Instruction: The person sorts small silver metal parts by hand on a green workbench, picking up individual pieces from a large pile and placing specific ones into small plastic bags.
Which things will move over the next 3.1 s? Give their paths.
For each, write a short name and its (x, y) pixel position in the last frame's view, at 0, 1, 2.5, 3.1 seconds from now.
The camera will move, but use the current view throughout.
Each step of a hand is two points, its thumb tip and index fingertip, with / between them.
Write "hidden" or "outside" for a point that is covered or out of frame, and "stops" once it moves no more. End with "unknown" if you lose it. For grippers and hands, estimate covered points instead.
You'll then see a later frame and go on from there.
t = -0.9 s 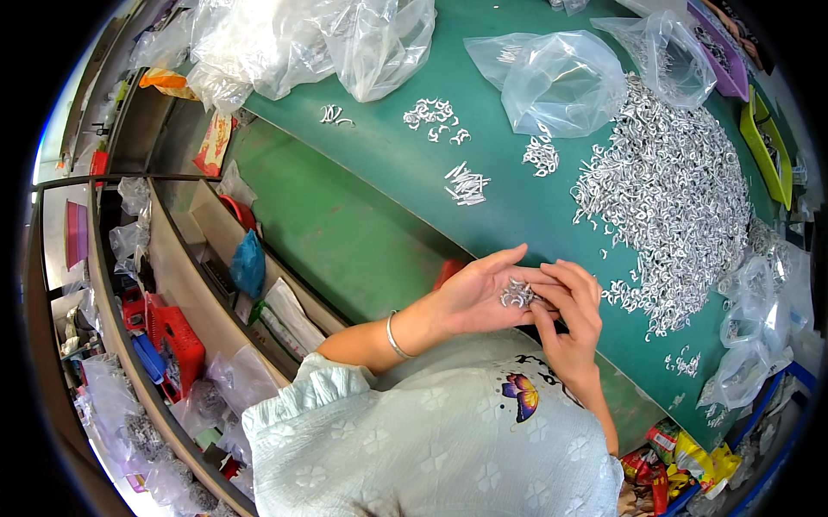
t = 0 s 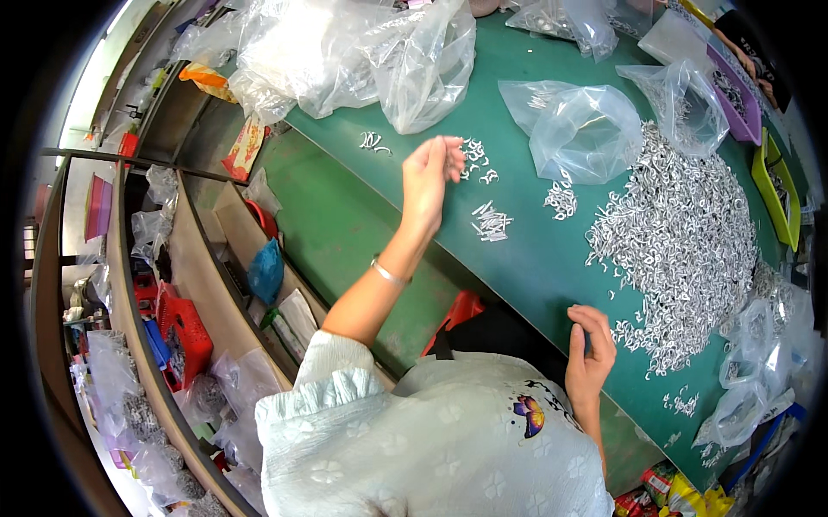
bunch of mixed silver metal parts: hidden hidden (606, 316) (589, 312)
left hand: (446, 141)/(465, 147) (468, 154)/(476, 136) (623, 338)/(650, 332) (512, 374)/(525, 373)
right hand: (577, 325)/(572, 316) (610, 358)/(609, 350) (628, 366)/(637, 353) (528, 448)/(545, 446)

